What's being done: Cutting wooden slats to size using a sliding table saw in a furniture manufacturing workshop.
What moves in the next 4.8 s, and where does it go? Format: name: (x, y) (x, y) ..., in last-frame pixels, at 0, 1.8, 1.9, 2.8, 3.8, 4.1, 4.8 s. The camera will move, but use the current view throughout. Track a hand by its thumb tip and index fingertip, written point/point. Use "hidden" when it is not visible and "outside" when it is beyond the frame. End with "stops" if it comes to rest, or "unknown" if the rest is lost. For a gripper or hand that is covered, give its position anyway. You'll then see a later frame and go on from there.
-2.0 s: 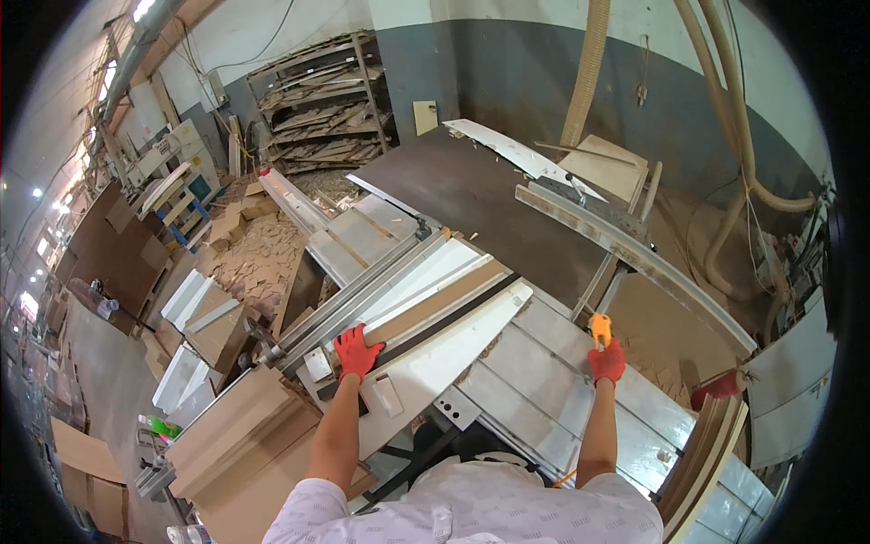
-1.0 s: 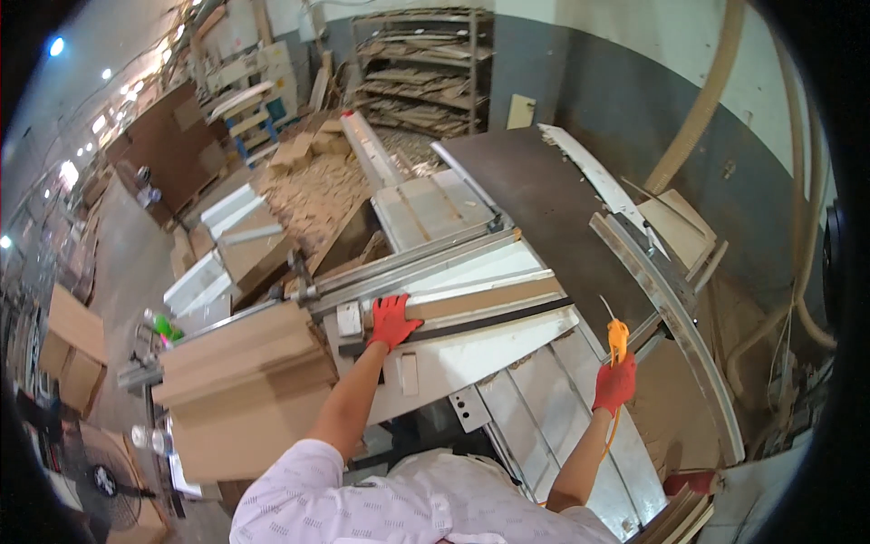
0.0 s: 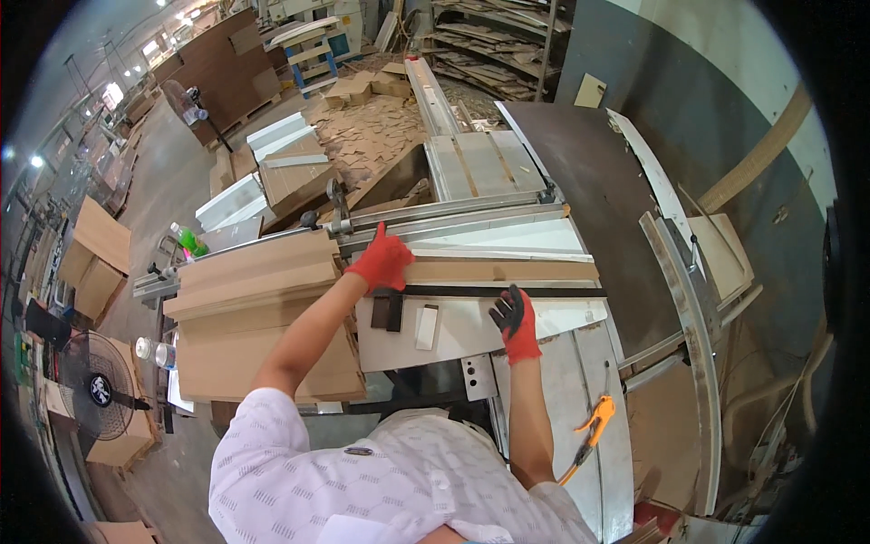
single wooden slat: (498, 272) (520, 293) (521, 292) (501, 267) (508, 272) (506, 272) (499, 269)
small white spacer block: (427, 326) (394, 258) stops
left hand: (398, 288)/(406, 264) (400, 270)/(391, 266) (400, 271)/(391, 267) (471, 279)/(481, 265) (492, 284)/(500, 263) (504, 283)/(510, 268) (497, 285)/(505, 267)
right hand: (524, 290)/(515, 285) (543, 314)/(539, 292) (542, 309)/(536, 288) (533, 282)/(533, 261) (604, 276)/(607, 279) (600, 279)/(604, 279) (533, 282)/(535, 255)

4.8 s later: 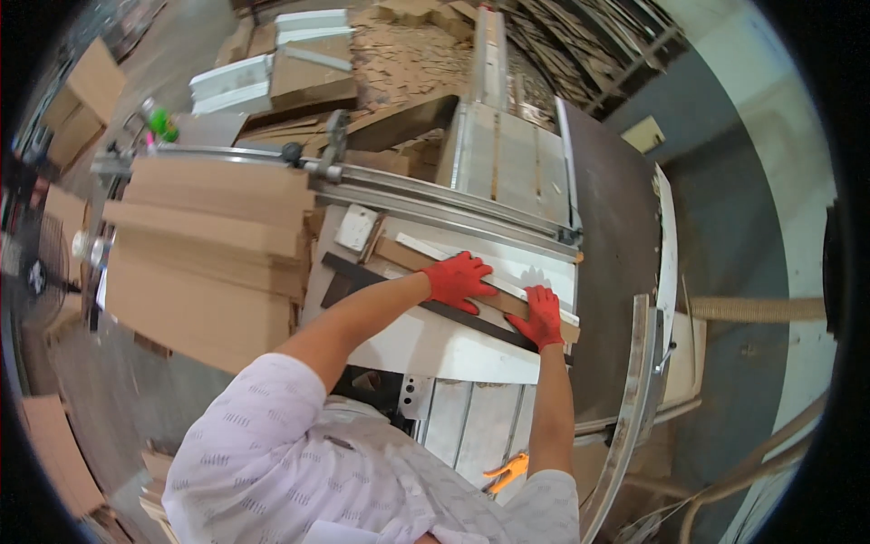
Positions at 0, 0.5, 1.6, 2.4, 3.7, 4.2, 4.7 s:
single wooden slat: (484, 291) (482, 295) (486, 294) (486, 291) (489, 285) (499, 280) (508, 282)
sliding saw table with white jig: (455, 347) (474, 344) (474, 348) (469, 346) (458, 343) (462, 338) (475, 335)
left hand: (475, 309)/(491, 293) (440, 291)/(454, 276) (434, 286)/(449, 253) unknown
right hand: (510, 316)/(526, 290) (505, 317)/(523, 291) (503, 314)/(522, 292) (504, 313)/(524, 290) (504, 344)/(534, 330) (490, 467)/(507, 473) (477, 468)/(499, 470)

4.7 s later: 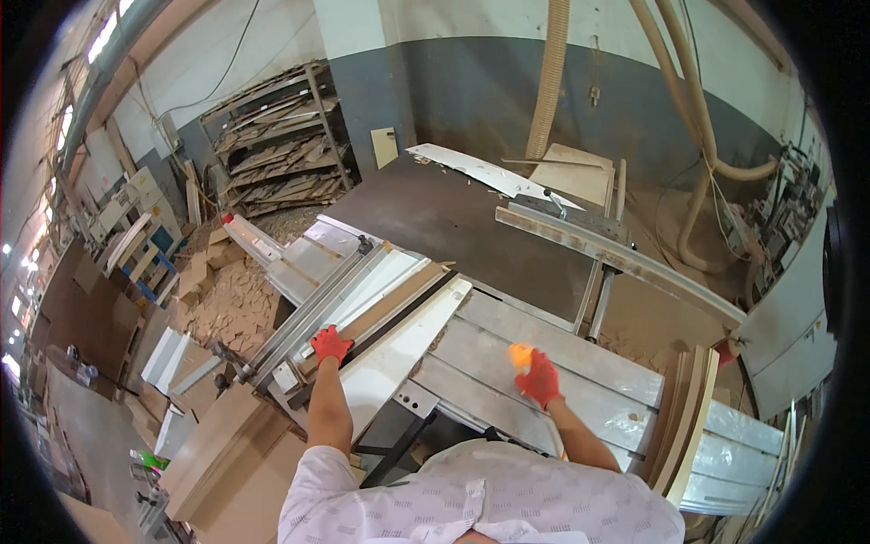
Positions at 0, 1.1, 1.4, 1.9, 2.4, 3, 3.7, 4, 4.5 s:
orange air blow gun: (521, 358) (537, 317) (547, 307) (463, 248) (551, 254) hidden hidden (626, 317) (583, 307)
single wooden slat: (385, 306) (384, 311) (378, 315) (378, 315) (377, 317) (373, 321) (373, 320) (375, 319) (379, 315)
sliding saw table with white jig: (405, 343) (399, 350) (396, 351) (390, 352) stops
right hand: (517, 375)/(530, 356) (545, 338)/(552, 314) (557, 325)/(559, 307) (488, 259)/(483, 247) (563, 261)/(563, 252) (648, 332)/(670, 316) (647, 325)/(669, 304) (611, 333)/(625, 307) (563, 324)/(575, 295)

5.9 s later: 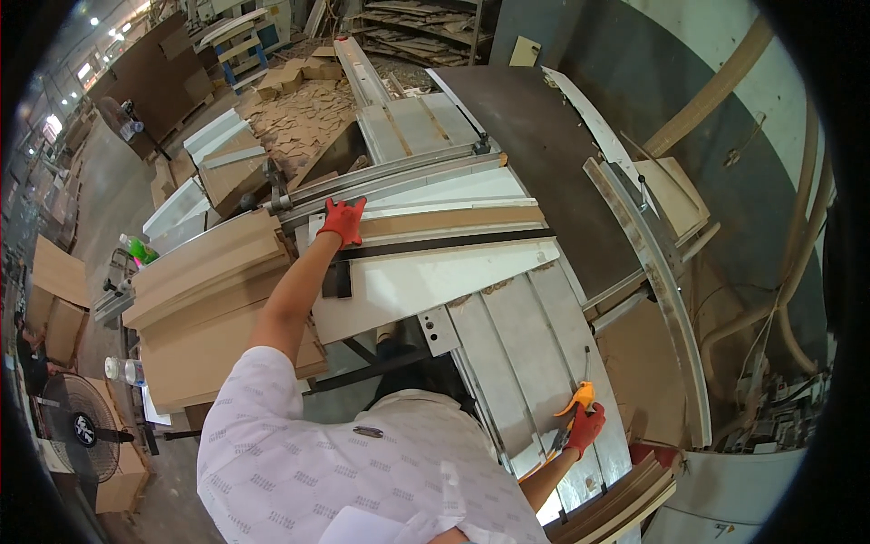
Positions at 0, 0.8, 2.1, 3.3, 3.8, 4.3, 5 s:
single wooden slat: (438, 220) (449, 219) (226, 329) (192, 285) stops
left hand: (356, 243)/(362, 198) (349, 243)/(350, 219) (155, 382)/(159, 373) (126, 304)/(137, 297) (96, 323)/(99, 311) (71, 467)/(72, 471) (102, 462)/(114, 469)
right hand: (581, 404)/(592, 402) (541, 345)/(550, 336) (363, 223)/(368, 209) (312, 205)/(302, 215) (250, 221)/(250, 194) (108, 301)/(85, 282) (33, 381)/(27, 368)

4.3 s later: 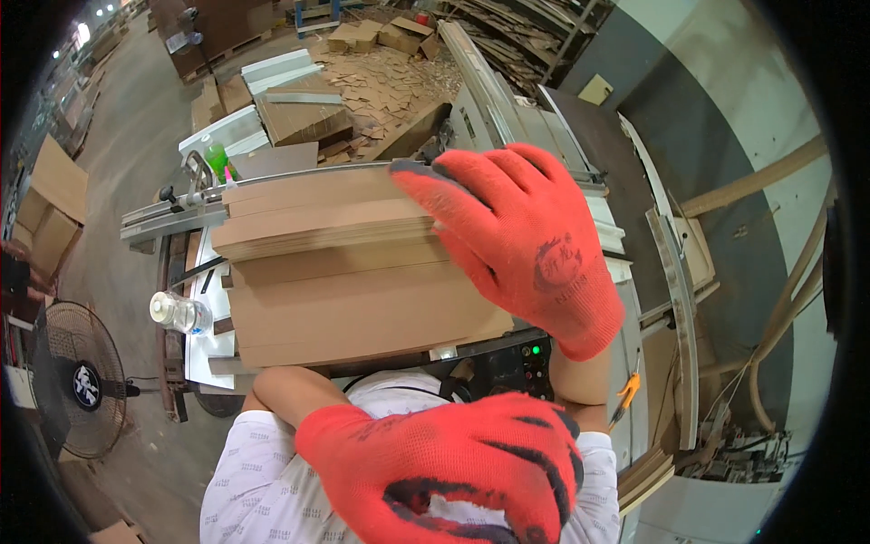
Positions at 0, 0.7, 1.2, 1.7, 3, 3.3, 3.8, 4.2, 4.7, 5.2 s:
left hand: outside/(546, 540) (514, 484)/(556, 469) (453, 484)/(492, 469) (434, 502)/(464, 489) (378, 517)/(403, 526) outside unknown
right hand: (465, 218)/(422, 169) (410, 419)/(469, 375) (380, 402)/(318, 372) (397, 464)/(311, 428) (512, 383)/(507, 344) (521, 364)/(519, 343) (472, 395)/(484, 410) (409, 470)/(418, 527) (433, 389)/(445, 408) (457, 413)/(466, 411)

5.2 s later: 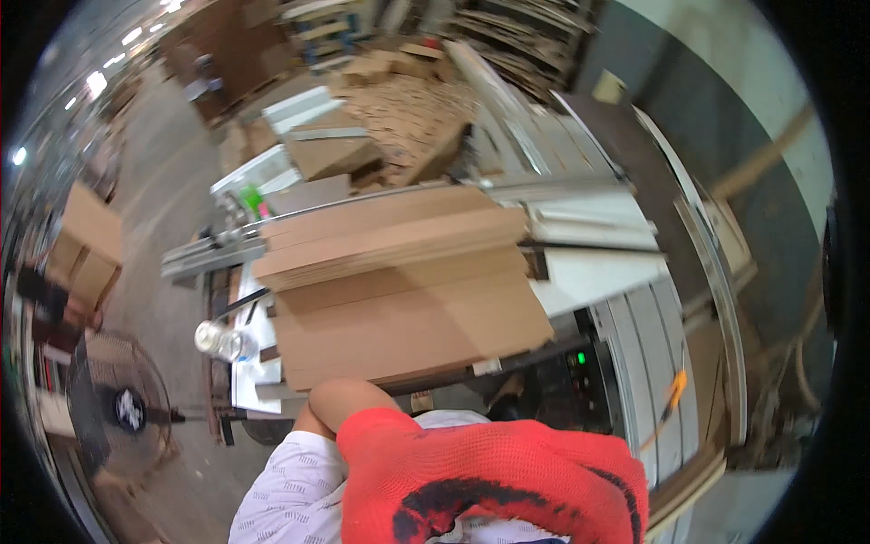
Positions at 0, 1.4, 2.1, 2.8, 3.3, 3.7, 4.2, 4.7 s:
bunch of wooden slats: hidden (679, 507) (682, 502) (701, 499) (716, 413) (714, 371) (716, 338) (765, 303)
left hand: outside (664, 498)/(655, 505) (659, 501)/(649, 508) (666, 492)/(657, 500) (712, 432)/(708, 440) (707, 393)/(708, 390) (710, 364)/(708, 360) (705, 353)/(712, 329)
right hand: (495, 416)/(503, 412) (645, 524)/(648, 534) (642, 532)/(649, 538) (653, 540)/(661, 538) (657, 494)/(651, 474) (655, 448)/(662, 438) (659, 428)/(667, 419) (728, 357)/(742, 335)

